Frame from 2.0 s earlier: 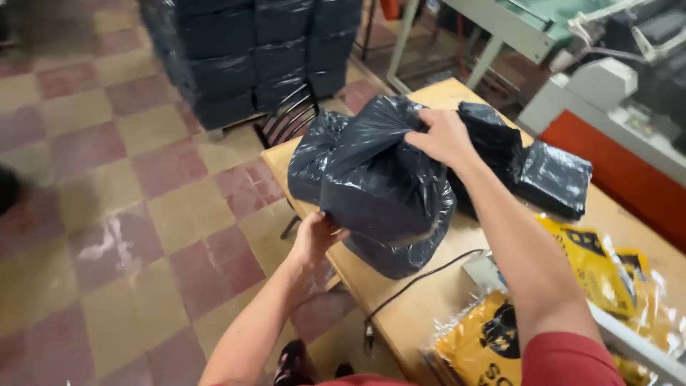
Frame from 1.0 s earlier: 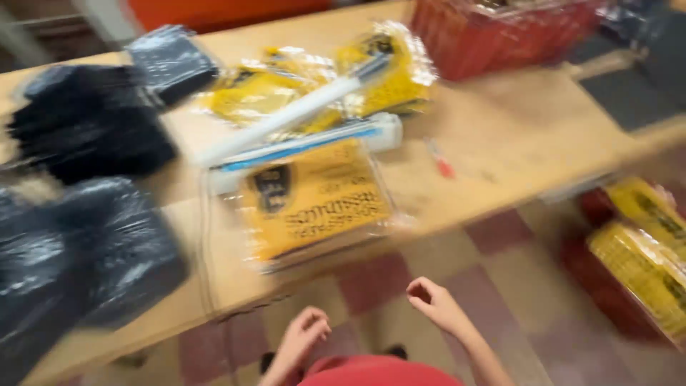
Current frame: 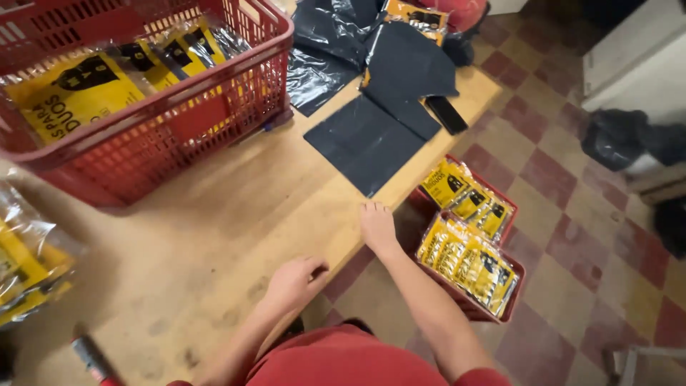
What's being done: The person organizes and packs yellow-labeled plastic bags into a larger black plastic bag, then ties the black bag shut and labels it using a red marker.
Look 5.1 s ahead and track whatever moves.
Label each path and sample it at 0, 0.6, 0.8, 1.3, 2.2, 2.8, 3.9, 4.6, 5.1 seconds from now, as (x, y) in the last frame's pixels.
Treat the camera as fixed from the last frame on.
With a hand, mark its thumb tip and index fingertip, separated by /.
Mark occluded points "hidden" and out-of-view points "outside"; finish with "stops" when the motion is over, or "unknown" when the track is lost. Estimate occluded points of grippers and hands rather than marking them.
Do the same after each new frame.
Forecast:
black smartphone: (446, 115) (455, 96) (453, 97) (451, 104) stops
black plastic bag: (364, 143) (364, 143) (364, 143) (364, 143) (373, 131) (379, 127) (379, 126) (421, 49) (403, 35)
left hand: (327, 277)/(327, 271) (369, 194)/(365, 185) (371, 197)/(366, 183) (366, 196)/(364, 188) (360, 189)/(357, 184) (368, 150)/(363, 155) (372, 133)/(369, 138) (381, 161)/(380, 156) (419, 46)/(389, 18)
right hand: (366, 215)/(362, 208) (442, 114)/(458, 100) (437, 112)/(452, 98) (407, 147)/(399, 126) (382, 166)/(385, 166) (377, 162)/(378, 159) (380, 141)/(376, 139) (416, 11)/(418, 5) (398, 25)/(402, 15)

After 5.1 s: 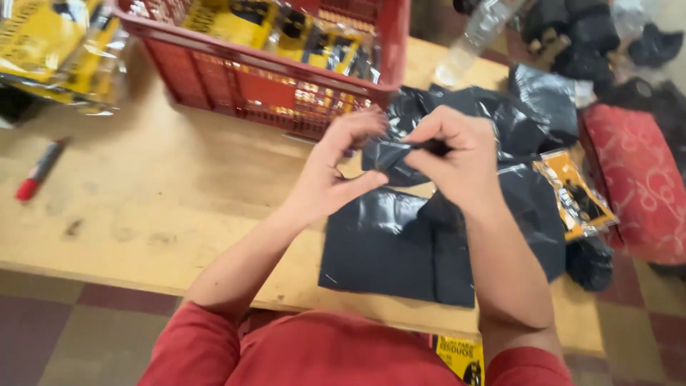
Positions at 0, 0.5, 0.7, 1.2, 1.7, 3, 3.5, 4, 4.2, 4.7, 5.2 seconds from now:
black plastic bag: (399, 161) (159, 170) (75, 161) outside outside outside (28, 135) (61, 165) (71, 153) (87, 151) (76, 153)
left hand: (390, 183)/(383, 128) (140, 140)/(132, 139) (45, 140)/(32, 135) outside outside outside (23, 168)/(18, 163) outside outside (103, 163)/(99, 135) (27, 165)/(32, 171)
right hand: (405, 148)/(410, 140) (181, 150)/(180, 143) (112, 155)/(112, 141) (26, 134)/(11, 137) (5, 150)/(0, 125) (85, 125)/(94, 122) (174, 84)/(151, 65) (171, 176)/(183, 179) (194, 155)/(210, 152) (147, 171)/(191, 179) (236, 89)/(224, 97)

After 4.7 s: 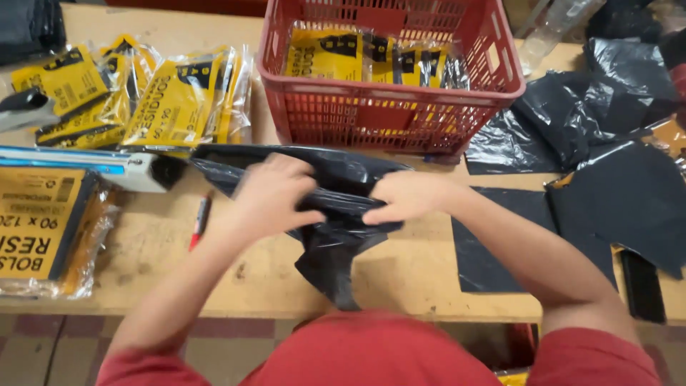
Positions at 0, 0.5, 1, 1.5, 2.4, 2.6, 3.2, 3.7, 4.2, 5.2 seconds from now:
black plastic bag: (330, 209) (341, 214) (363, 203) (354, 188) (340, 232) (335, 232) (312, 235) (295, 220) (266, 199) (266, 199)
red plastic crate: (384, 70) (384, 70) (384, 70) (384, 70) (384, 70) (384, 70) (384, 70) (384, 70) (384, 70) (382, 45)
bunch of yellow-labeled bag packs: hidden hidden hidden hidden hidden hidden hidden hidden (376, 50) (371, 77)
left hand: (321, 216)/(308, 191) (251, 228)/(255, 232) (266, 209)/(267, 207) (246, 194)/(241, 198) (291, 258)/(280, 252) (292, 262)/(282, 256) (294, 242)/(300, 237) (277, 238)/(274, 202) (373, 116)/(359, 86) (384, 97)/(368, 85)
right hand: (362, 217)/(395, 218) (469, 134)/(443, 141) (446, 140)/(438, 126) (442, 168)/(434, 159) (386, 226)/(392, 219) (363, 232)/(364, 226) (362, 242)/(359, 241) (327, 235)/(326, 204) (401, 43)/(404, 40) (371, 45)/(407, 39)

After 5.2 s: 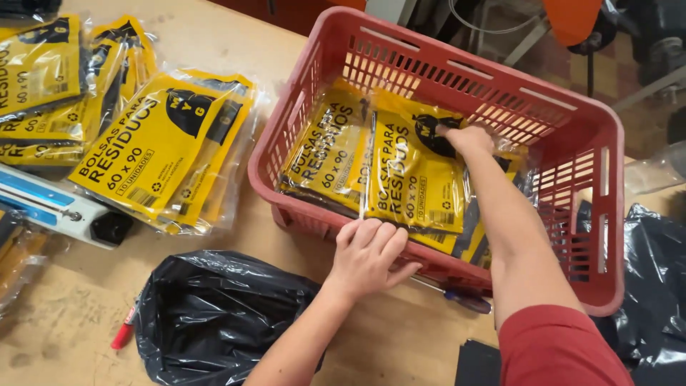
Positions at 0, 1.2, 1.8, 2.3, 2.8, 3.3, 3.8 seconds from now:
red plastic crate: (439, 166) (442, 178) (442, 178) (430, 175) (424, 161) stops
bunch of yellow-labeled bag packs: (413, 166) (354, 153) (342, 162) (392, 118) (643, 321) outside outside
left hand: (419, 262)/(402, 234) (420, 265)/(401, 242) (416, 267)/(400, 241) (424, 263)/(402, 232) (496, 358)/(519, 336) outside (428, 222)/(402, 208)
right hand: (426, 132)/(474, 132) (399, 111)/(412, 125) (365, 127)/(378, 105) (454, 80)/(458, 54) unknown

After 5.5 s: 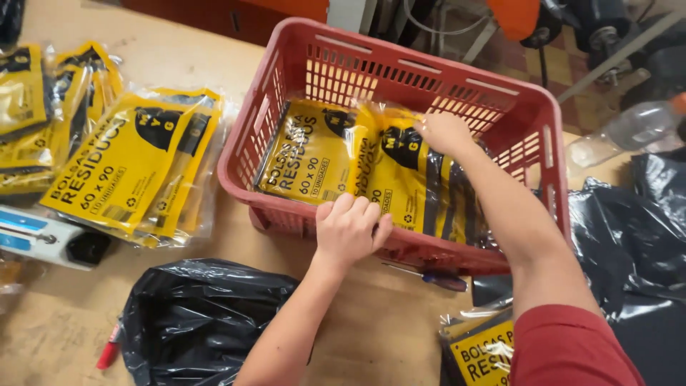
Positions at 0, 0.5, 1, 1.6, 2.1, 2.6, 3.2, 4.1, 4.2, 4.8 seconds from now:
red plastic crate: (394, 155) (398, 181) (411, 251) stops
bunch of yellow-labeled bag packs: (413, 177) (503, 165) outside (568, 361) (569, 359) (554, 371) stops
yellow-labeled 60x90 bag pack: hidden hidden hidden (577, 358) (571, 353) (421, 368) outside outside outside hidden
yellow-labeled 60x90 bag pack: hidden hidden hidden hidden hidden (533, 344) (533, 344) (550, 340) (597, 359) outside
left hand: (388, 217)/(369, 220) (412, 226)/(398, 201) (437, 374)/(454, 350) (520, 346)/(496, 315) (502, 344)/(481, 332) (350, 374)/(343, 363) outside/(381, 385) (556, 363)/(548, 345) outside outside/(324, 373)
right hand: (411, 123)/(426, 129) (612, 74)/(606, 108) outside outside/(641, 385) outside/(601, 371) outside/(528, 376) outside/(516, 378) (567, 379)/(570, 368) (557, 381)/(585, 365) outside/(451, 382)

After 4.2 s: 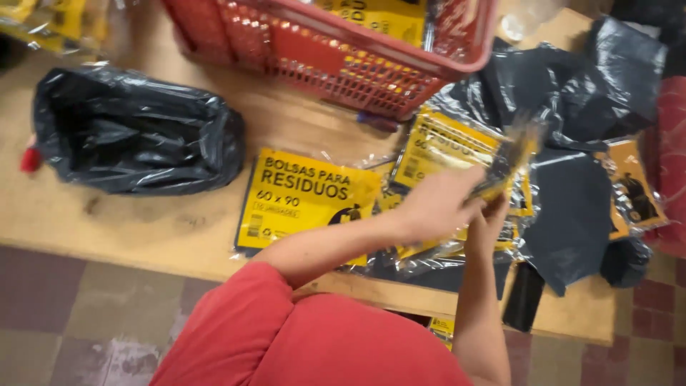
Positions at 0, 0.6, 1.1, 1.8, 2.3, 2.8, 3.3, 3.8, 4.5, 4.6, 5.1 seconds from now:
yellow-labeled 60x90 bag pack: (498, 172) (320, 213) (323, 208) (310, 205) (310, 205) (310, 205) hidden hidden hidden hidden hidden
yellow-labeled 60x90 bag pack: (445, 155) (445, 155) (445, 155) (445, 155) (490, 167) (519, 161) (341, 202) (319, 204) (314, 201) stops
yellow-labeled 60x90 bag pack: hidden hidden hidden hidden hidden (459, 188) (459, 188) (459, 188) (494, 184) (486, 177) (492, 179)
left hand: (476, 204)/(477, 185) (267, 206)/(254, 190) (252, 208)/(245, 199) (400, 163)/(394, 156) (440, 154)/(425, 156) (521, 173)/(515, 156) (283, 192)/(276, 169) (276, 194)/(267, 173) (419, 220)/(435, 207) (415, 221)/(432, 210) (421, 194)/(406, 183)
right hand: (466, 203)/(492, 188) (366, 211)/(373, 204) (367, 211)/(375, 209) (420, 209)/(452, 179) (446, 214)/(473, 180) (501, 194)/(534, 175) (399, 215)/(400, 209) (392, 209)/(414, 196) (449, 213)/(445, 197) (445, 206)/(438, 193) (431, 213)/(423, 198)

